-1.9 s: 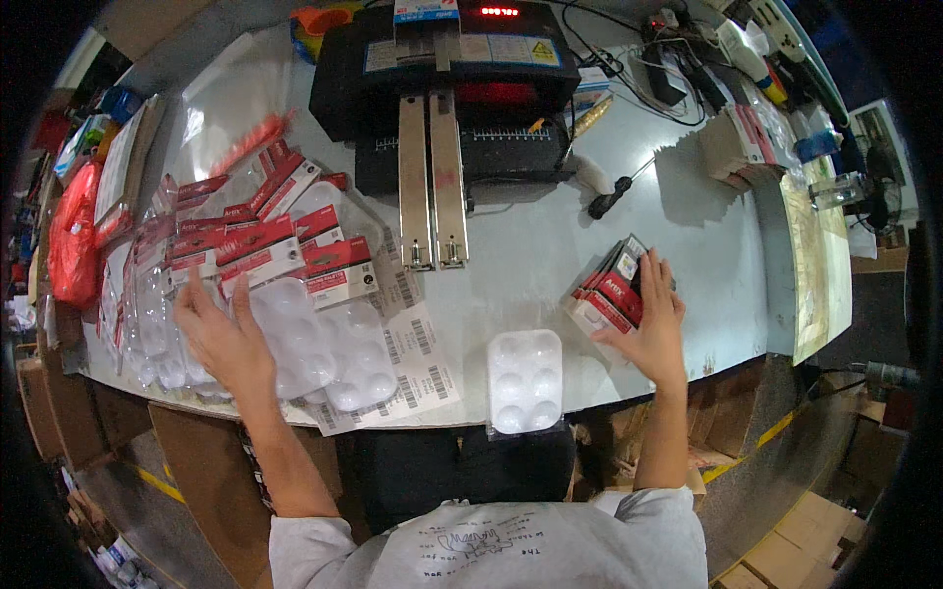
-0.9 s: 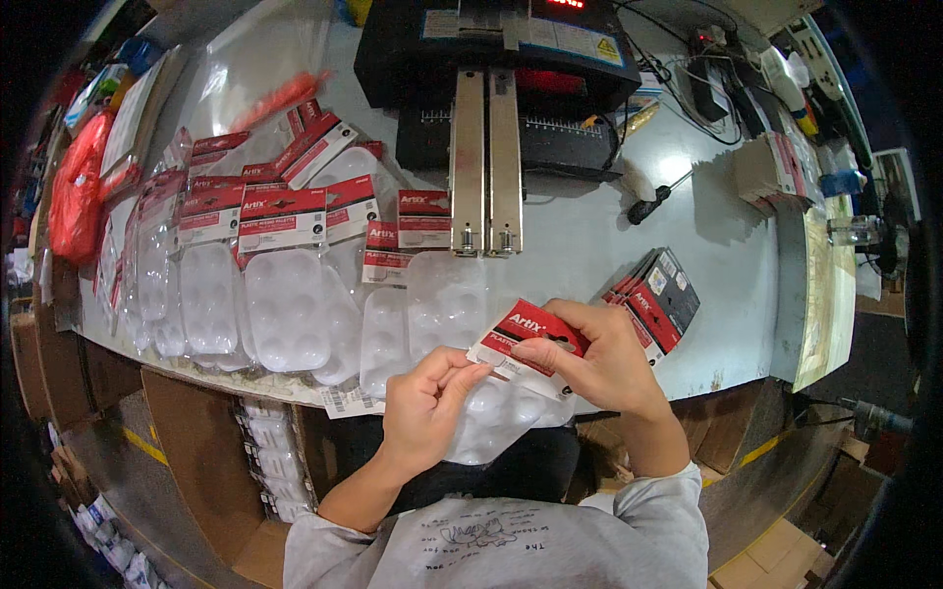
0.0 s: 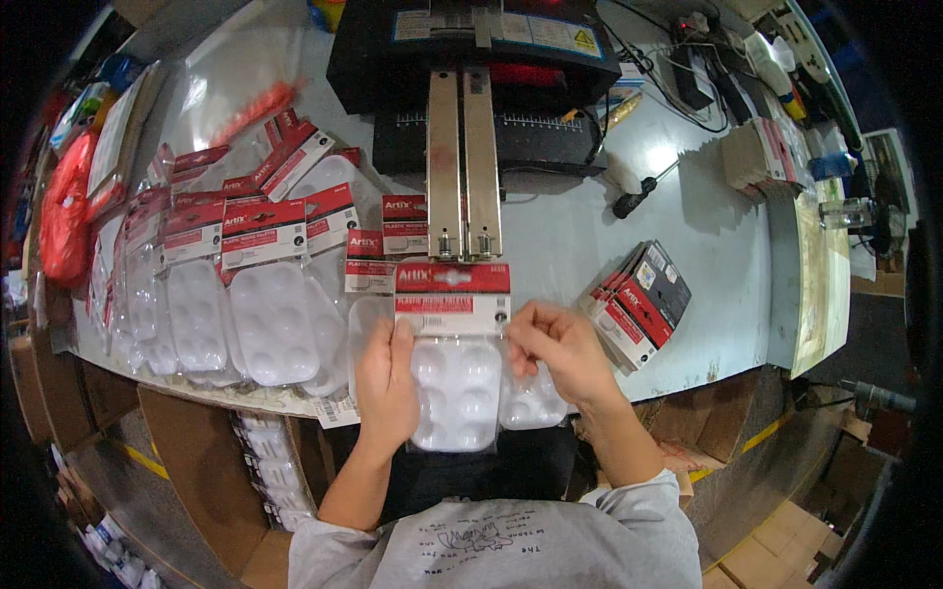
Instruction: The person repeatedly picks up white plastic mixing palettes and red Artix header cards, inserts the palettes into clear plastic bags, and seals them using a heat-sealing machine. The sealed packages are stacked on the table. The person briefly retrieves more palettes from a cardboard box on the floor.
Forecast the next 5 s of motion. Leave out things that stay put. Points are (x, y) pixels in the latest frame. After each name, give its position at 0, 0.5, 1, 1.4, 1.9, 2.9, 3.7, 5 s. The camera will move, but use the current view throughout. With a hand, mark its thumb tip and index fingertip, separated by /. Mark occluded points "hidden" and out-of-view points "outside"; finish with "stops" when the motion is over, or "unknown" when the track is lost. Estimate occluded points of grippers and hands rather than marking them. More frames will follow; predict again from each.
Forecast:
bagged white mixing palette: (454, 392) (444, 352) (315, 322) stops
red Artix header card: (452, 297) (445, 268) (300, 229) stops
bagged white mixing palette: (533, 390) (533, 390) (533, 390) (524, 388) (477, 426) (490, 413) (450, 404) (434, 363)
red Artix header card: (638, 306) (638, 306) (638, 306) (634, 310) (515, 403) (508, 345) (461, 316) (448, 271)
left hand: (401, 317)/(410, 330) (389, 279)/(385, 285) (501, 332)/(481, 322) (485, 342)/(489, 341) (473, 372)/(479, 366) (471, 373)/(478, 367) (403, 343)/(420, 348) (370, 278)/(370, 286)
right hand: (510, 324)/(505, 333) (550, 264)/(538, 282) (605, 330)/(667, 261) (612, 328)/(642, 297) (507, 391)/(490, 343) (504, 356)/(541, 326) (517, 349)/(516, 361) (547, 274)/(566, 255)

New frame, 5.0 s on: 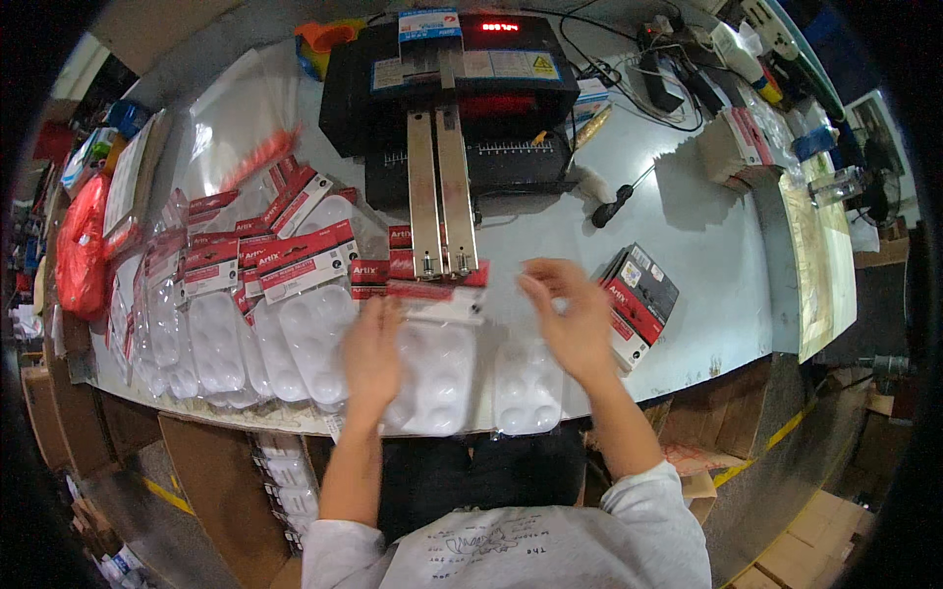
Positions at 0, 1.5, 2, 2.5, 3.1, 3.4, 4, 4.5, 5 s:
bagged white mixing palette: (432, 375) (296, 347) (296, 347) (296, 347) hidden hidden hidden hidden hidden
red Artix header card: (439, 292) (274, 268) (274, 268) (274, 268) hidden hidden hidden hidden hidden
bagged white mixing palette: (528, 386) (475, 424) (449, 408) (448, 342) (291, 342) (317, 332) (293, 343) (330, 360) (252, 319)
red Artix header card: (637, 302) (504, 359) (455, 328) (432, 258) (274, 258) (303, 255) (278, 263) (342, 271) (276, 245)
packaged palette with red header: (405, 258) (405, 258) (405, 258) (423, 277) (442, 297) (407, 302) (411, 326) (404, 316) hidden
left hand: (372, 303)/(372, 312) (459, 377)/(464, 377) (404, 352)/(420, 360) (398, 285)/(404, 301) (295, 327)/(229, 300) (337, 327)/(271, 290) (324, 340)/(279, 315) (370, 337)/(330, 284) (292, 317)/(289, 282)
right hand: (530, 287)/(548, 268) (498, 375)/(515, 349) (515, 355)/(508, 362) (495, 280)/(488, 291) (477, 297)/(497, 285) (396, 314)/(428, 291) (342, 307)/(353, 286) (400, 364)/(425, 317) (366, 372)/(363, 338)

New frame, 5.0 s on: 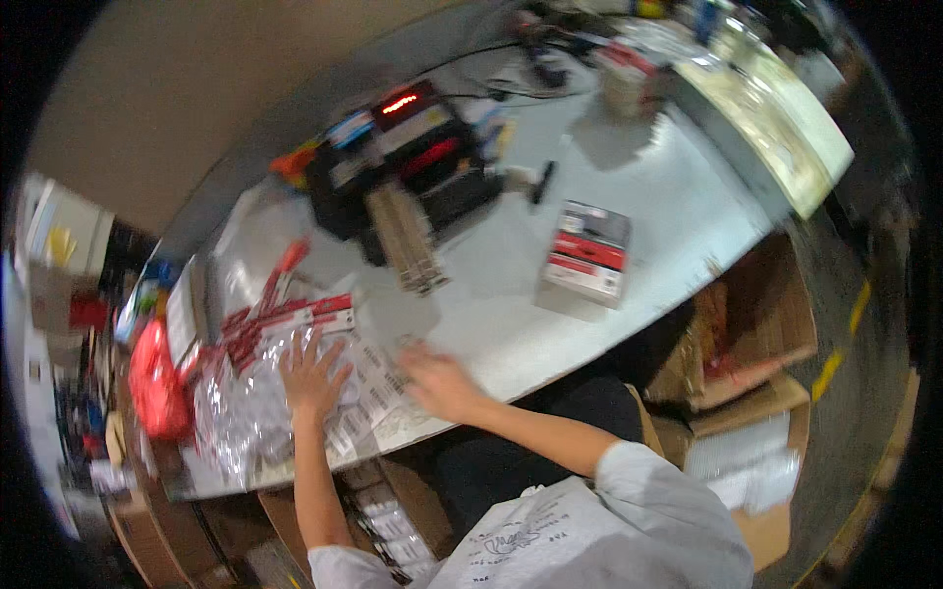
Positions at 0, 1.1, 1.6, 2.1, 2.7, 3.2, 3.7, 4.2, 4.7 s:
stack of bagged white palettes: (769, 479) (769, 479) (762, 483) (760, 482) (757, 482) (761, 485) (740, 459) (546, 412) (476, 405)
stack of bagged white palettes: hidden hidden hidden hidden hidden hidden (799, 474) (774, 475) (762, 474)
left hand: (345, 367)/(336, 343) (316, 341)/(305, 318) (314, 347)/(303, 321) (333, 329)/(323, 309) (344, 273)/(349, 249) (334, 292)/(343, 263) (675, 485)/(688, 398) (526, 439)/(515, 403) (446, 412)/(447, 388)
right hand: (412, 389)/(401, 364) (741, 497)/(765, 491) (745, 500)/(762, 485) (746, 498)/(762, 483) (739, 497)/(759, 484) (738, 496)/(764, 487) (728, 480)/(748, 462) (755, 477)/(791, 476) (760, 478)/(785, 468)

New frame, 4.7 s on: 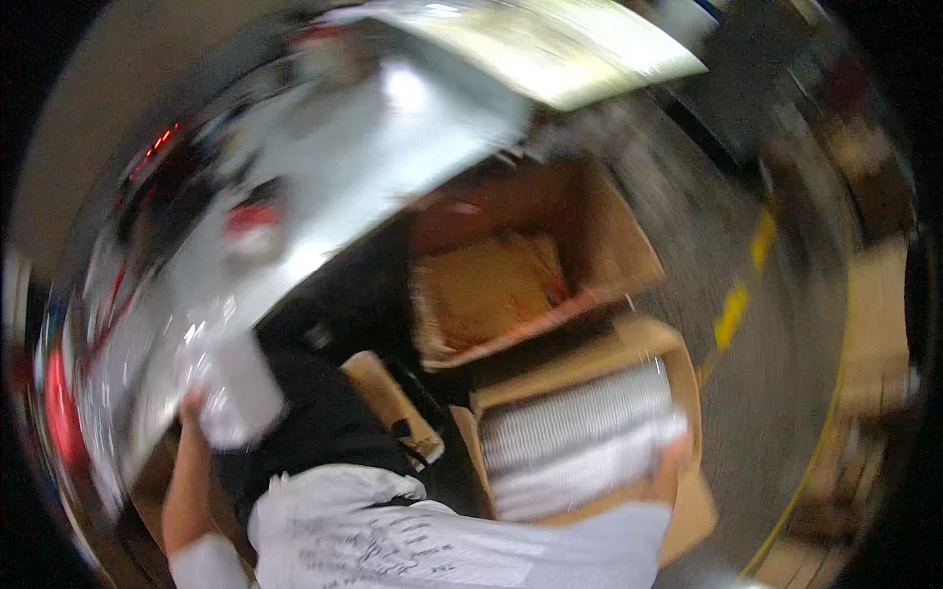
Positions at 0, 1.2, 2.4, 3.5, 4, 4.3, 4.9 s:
stack of bagged white palettes: (233, 386) (192, 369) (161, 355) stops
stack of bagged white palettes: (659, 437) (176, 322) (146, 305) stops
bagged white mixing palette: hidden hidden (111, 327) (127, 338) (126, 334) (137, 343) (172, 320)
red Artix header card: (255, 224) (255, 224) (281, 207) (144, 294) (148, 299) (155, 302) (173, 278)
left hand: (201, 390)/(214, 373) (182, 364)/(187, 355) (127, 323)/(132, 329) (150, 325)/(160, 329) (140, 332)/(152, 336) (146, 333)/(163, 339) (169, 308)/(183, 317)
right hand: (658, 443)/(689, 426) (214, 325)/(242, 302) (275, 238)/(287, 171) (144, 299)/(153, 287) (163, 292)/(174, 297) (173, 296)/(180, 309) (188, 259)/(196, 271)

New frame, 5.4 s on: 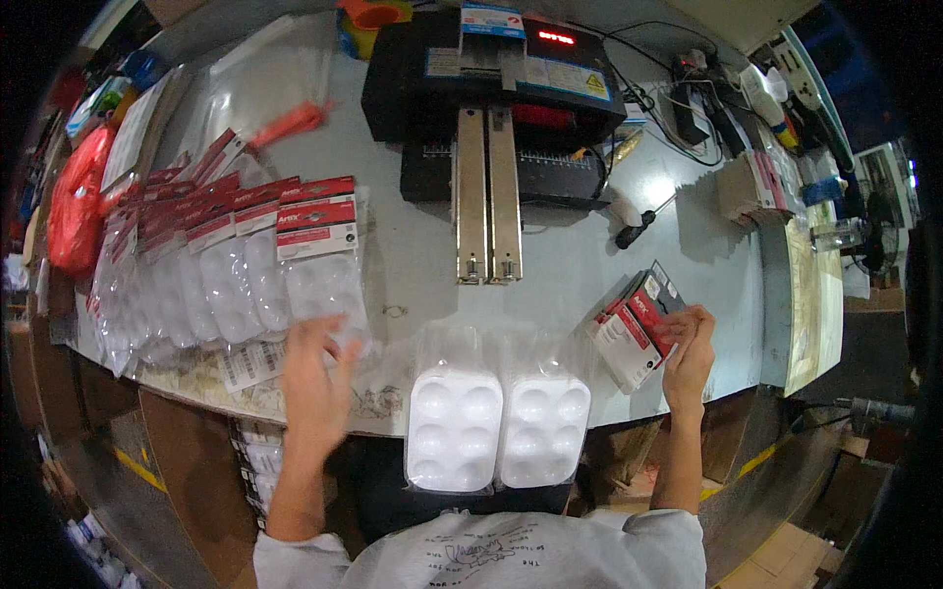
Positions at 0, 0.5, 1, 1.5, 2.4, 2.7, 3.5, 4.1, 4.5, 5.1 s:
bagged white mixing palette: hidden hidden hidden hidden (496, 441) (497, 444) (466, 418) (471, 366) (327, 328) (327, 328)
red Artix header card: (638, 324) (638, 324) (638, 324) (638, 324) (611, 346) (526, 363) (475, 316) (465, 261) (295, 253) (295, 253)
left hand: (344, 341)/(329, 318) (371, 360)/(371, 347) (385, 368)/(384, 363) (415, 382)/(402, 383) (484, 394)/(501, 382) (478, 390)/(484, 391) (415, 336)/(421, 352) (423, 289)/(432, 304) (313, 293)/(299, 284) (436, 388)/(438, 381)
right hand: (690, 320)/(682, 305) (669, 299)/(665, 302) (627, 205)/(636, 177) (674, 263)/(676, 238) (592, 358)/(608, 325) (514, 378)/(538, 361) (530, 341)/(523, 361) (521, 285)/(513, 297) (664, 304)/(683, 276) (619, 338)/(630, 302)

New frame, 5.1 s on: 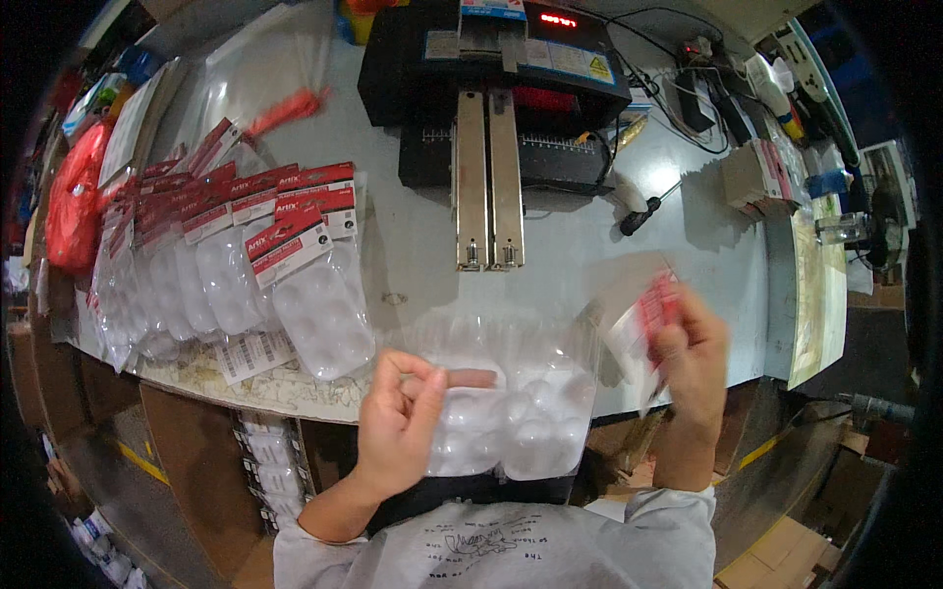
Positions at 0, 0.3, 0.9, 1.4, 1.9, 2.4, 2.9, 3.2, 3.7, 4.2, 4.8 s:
bagged white mixing palette: (464, 434) (478, 435) (453, 417) (467, 357) (321, 324) (325, 327) (325, 327) (325, 327) (325, 327) hidden hidden
red Artix header card: (648, 324) (524, 360) (468, 320) (459, 251) (282, 249) (284, 253) (284, 253) (284, 253) (284, 253) hidden hidden
bagged white mixing palette: hidden hidden hidden hidden hidden (452, 443) (488, 442) (459, 432) (466, 355) (324, 327) (289, 327)
red Artix header card: hidden (646, 303) (646, 303) (646, 303) (646, 303) (650, 311) (523, 361) (480, 334) (465, 249) (297, 238) (246, 251)
red Artix header card: hidden hidden hidden hidden hidden hidden (645, 297) (645, 297) (645, 297) (645, 297) (618, 303)
left hand: (436, 378)/(438, 371) (469, 383)/(472, 375) (400, 349)/(412, 359) (420, 275)/(424, 293) (350, 321)/(327, 305) (433, 378)/(434, 372) (475, 390)/(476, 396) (422, 364)/(438, 374) (420, 280)/(430, 299) (284, 276)/(272, 263) (424, 349)/(404, 341)
right hand: (624, 327)/(635, 291) (519, 359)/(533, 345) (535, 358)/(529, 370) (520, 271)/(514, 285) (673, 307)/(691, 280) (639, 328)/(653, 303) (526, 383)/(537, 365) (539, 364)/(538, 360) (522, 276)/(517, 288) (617, 311)/(661, 253) (598, 323)/(625, 273)

